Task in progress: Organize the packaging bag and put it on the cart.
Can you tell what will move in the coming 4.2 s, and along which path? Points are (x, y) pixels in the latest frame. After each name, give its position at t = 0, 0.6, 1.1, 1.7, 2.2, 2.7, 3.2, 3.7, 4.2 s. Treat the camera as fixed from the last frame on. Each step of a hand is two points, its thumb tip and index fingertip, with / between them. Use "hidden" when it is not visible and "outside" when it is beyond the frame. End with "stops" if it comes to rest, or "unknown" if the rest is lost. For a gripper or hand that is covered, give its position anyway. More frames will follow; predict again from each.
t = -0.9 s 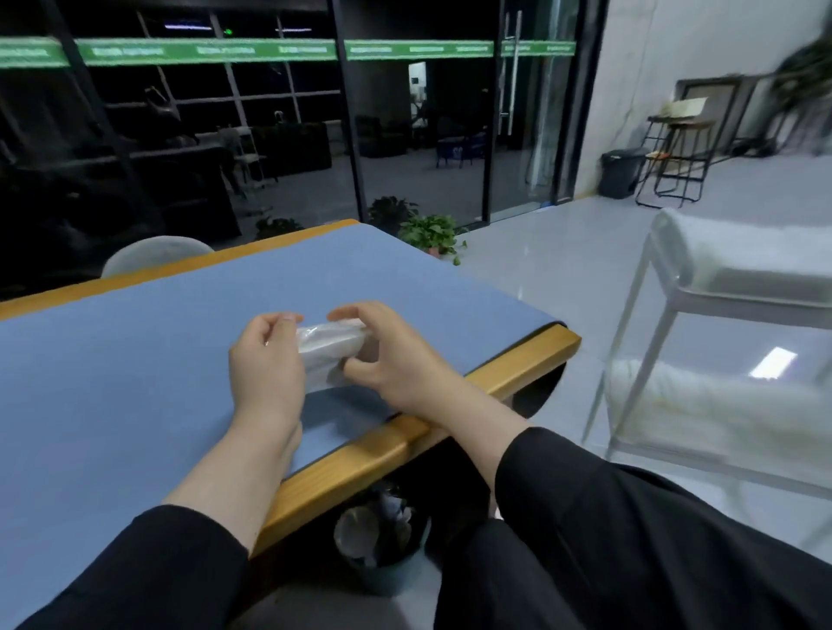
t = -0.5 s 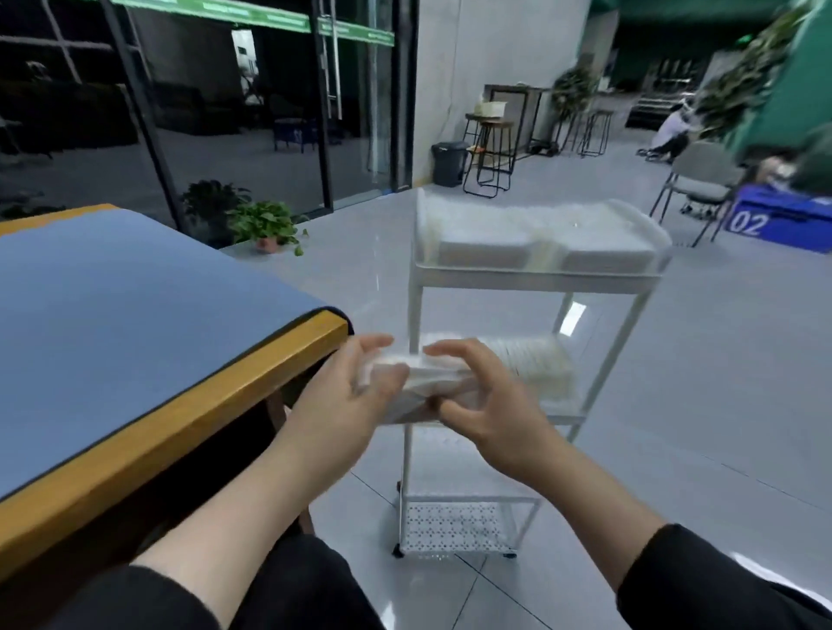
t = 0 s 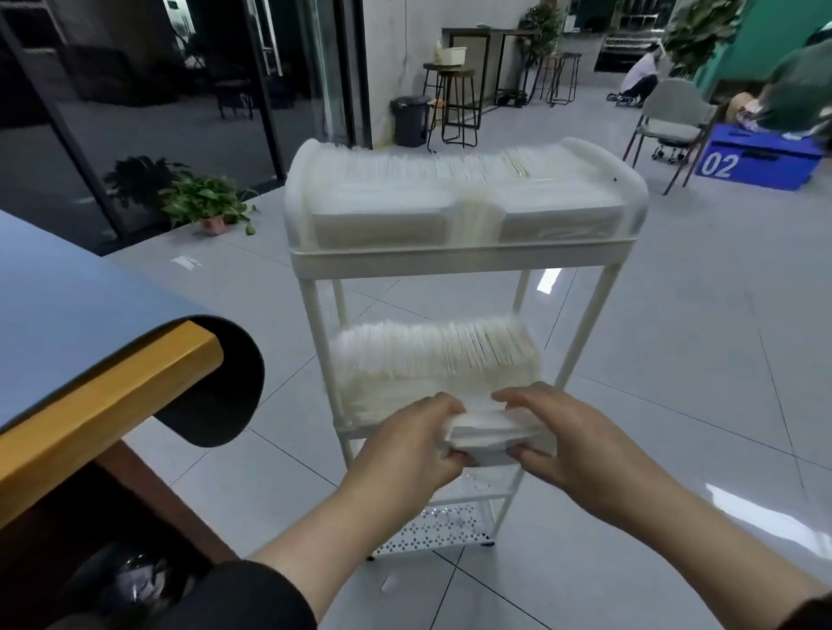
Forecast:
stack of translucent packaging bags: (494, 433) (488, 384) (493, 390) (491, 401) (488, 404) (493, 402) (493, 398) stops
left hand: (462, 453)/(467, 416) (469, 392)/(475, 366) (482, 396)/(482, 349) (463, 396)/(477, 374) (461, 415)/(476, 367) (476, 395)/(478, 384) (473, 396)/(471, 397) (472, 405)/(476, 382) (483, 394)/(473, 345)
right hand: (511, 453)/(487, 405) (512, 381)/(496, 370) (521, 385)/(505, 379) (523, 400)/(497, 369) (507, 400)/(496, 371) (512, 388)/(511, 382) (518, 404)/(519, 396) (536, 414)/(511, 377) (512, 418)/(509, 375)

